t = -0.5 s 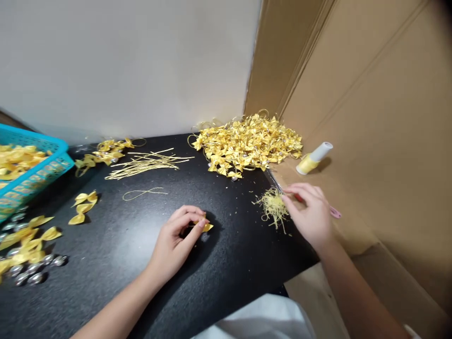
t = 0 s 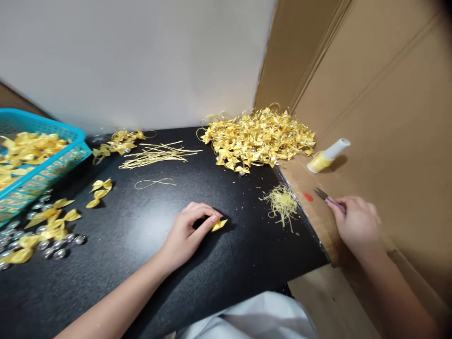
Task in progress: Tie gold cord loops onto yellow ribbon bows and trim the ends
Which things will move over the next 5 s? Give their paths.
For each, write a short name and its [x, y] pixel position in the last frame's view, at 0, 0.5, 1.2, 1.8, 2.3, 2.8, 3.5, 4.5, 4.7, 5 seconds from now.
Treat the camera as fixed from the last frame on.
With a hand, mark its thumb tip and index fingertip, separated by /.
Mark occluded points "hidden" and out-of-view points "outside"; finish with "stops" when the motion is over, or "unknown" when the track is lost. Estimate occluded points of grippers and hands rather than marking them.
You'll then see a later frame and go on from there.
pink thread snips: [336, 202] [337, 202] [237, 209] [227, 212] [225, 223] [218, 215] stops
yellow ribbon bow with gold cord loop: [218, 224] [217, 226] [209, 227] [207, 230] [193, 229] [185, 223] stops
left hand: [217, 217]/[221, 221] [218, 219]/[221, 213] [209, 218]/[211, 217] [205, 222]/[207, 223] [211, 222]/[212, 228] [205, 210]/[210, 216] [205, 212]/[210, 216] [205, 213]/[210, 218] stops
right hand: [331, 202]/[332, 206] [333, 198]/[328, 208] [235, 218]/[239, 213] [213, 226]/[214, 229] [225, 213]/[224, 218] [223, 211]/[228, 236] [222, 212]/[231, 234] [216, 215]/[233, 232] [217, 216]/[233, 232] [217, 219]/[231, 231]

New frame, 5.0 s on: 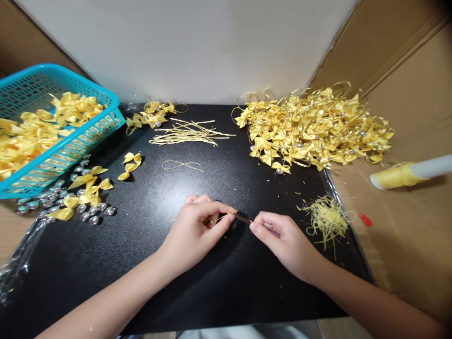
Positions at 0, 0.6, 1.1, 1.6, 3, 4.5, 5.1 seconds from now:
pink thread snips: [254, 223] [256, 223] [266, 216] [274, 219] [280, 211] [257, 226] [274, 207]
left hand: [234, 215]/[239, 215] [235, 214]/[240, 213] [234, 213]/[239, 214] [243, 221]/[247, 225] [243, 222]/[244, 231] [236, 215]/[240, 216] [235, 211]/[236, 215]
right hand: [248, 224]/[261, 241] [250, 223]/[262, 241] [255, 217]/[268, 233] [248, 223]/[246, 229] [251, 224]/[255, 226] [251, 226]/[265, 247] [266, 209]/[265, 224]

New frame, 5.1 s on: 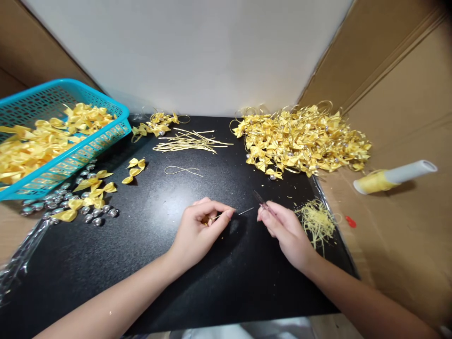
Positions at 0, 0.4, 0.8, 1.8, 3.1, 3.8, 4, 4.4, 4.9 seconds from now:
pink thread snips: [267, 207] [332, 204] [376, 229] [379, 234] stops
yellow ribbon bow with gold cord loop: [210, 219] [221, 226] [231, 228] [236, 237] [242, 223] [237, 226] [243, 226] [239, 228] [239, 233]
left hand: [232, 212]/[233, 217] [231, 208]/[232, 211] [236, 209]/[236, 211] [246, 233]/[246, 229] [241, 225]/[243, 222] [244, 231]/[238, 234] [246, 227]/[245, 234] [244, 226]/[241, 235] [243, 230]/[251, 230]
right hand: [260, 209]/[260, 225] [323, 206]/[323, 203] [367, 223]/[370, 218] [245, 222]/[245, 227] [249, 219]/[251, 227] [252, 213]/[251, 220] [257, 210]/[255, 214] [250, 218]/[250, 222] [248, 224]/[250, 233]

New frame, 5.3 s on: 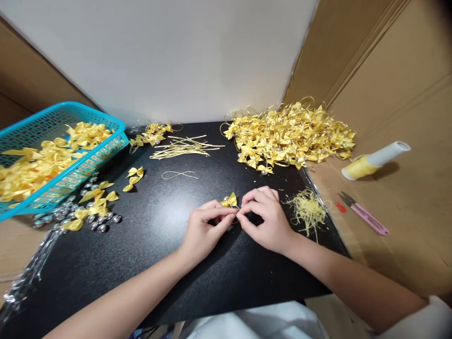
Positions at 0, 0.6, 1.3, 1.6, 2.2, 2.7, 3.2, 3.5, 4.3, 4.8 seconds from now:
yellow ribbon bow with gold cord loop: [230, 202] [230, 199] [230, 201] [226, 206] [229, 211] [229, 210] [228, 215] [226, 214] [229, 211] [228, 209]
left hand: [234, 215]/[240, 212] [229, 210]/[231, 205] [226, 213]/[228, 210] [228, 214]/[228, 215] [230, 217]/[230, 214] [230, 215]/[233, 213] [234, 216]/[235, 218] [232, 214]/[233, 217] [233, 214]/[231, 221] [233, 212]/[235, 218]
right hand: [241, 212]/[243, 220] [233, 212]/[236, 210] [236, 207]/[235, 211] [233, 212]/[233, 212] [232, 216]/[234, 218] [235, 215]/[236, 217] [236, 207]/[236, 212] [236, 205]/[237, 212] [235, 214]/[237, 220] [237, 208]/[237, 215]

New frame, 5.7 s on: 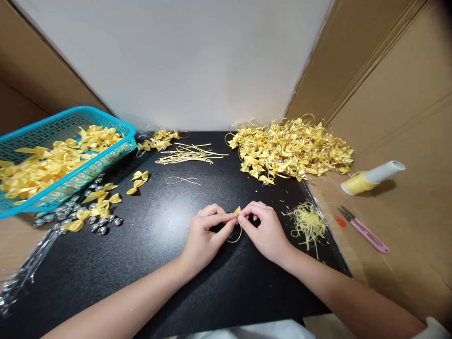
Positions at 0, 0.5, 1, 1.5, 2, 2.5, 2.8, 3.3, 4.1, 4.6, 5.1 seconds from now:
yellow ribbon bow with gold cord loop: [237, 214] [237, 218] [236, 220] [232, 223] [233, 224] [235, 221] [234, 220] [235, 218] [232, 218] [235, 219] [236, 220]
left hand: [235, 221]/[241, 219] [234, 222]/[238, 223] [236, 223]/[234, 227] stops

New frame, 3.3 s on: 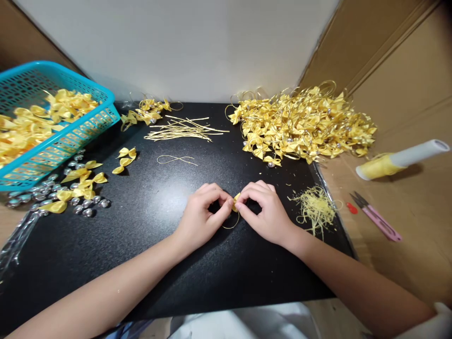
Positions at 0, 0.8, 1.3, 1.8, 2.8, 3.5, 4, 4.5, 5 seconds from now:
left hand: [232, 200]/[233, 208] [235, 208]/[235, 209] [235, 207]/[235, 210] [233, 209]/[232, 210] [236, 205]/[230, 207] [236, 207]/[239, 207] [235, 204]/[238, 209] [236, 209]/[236, 209] [237, 210]/[236, 211]

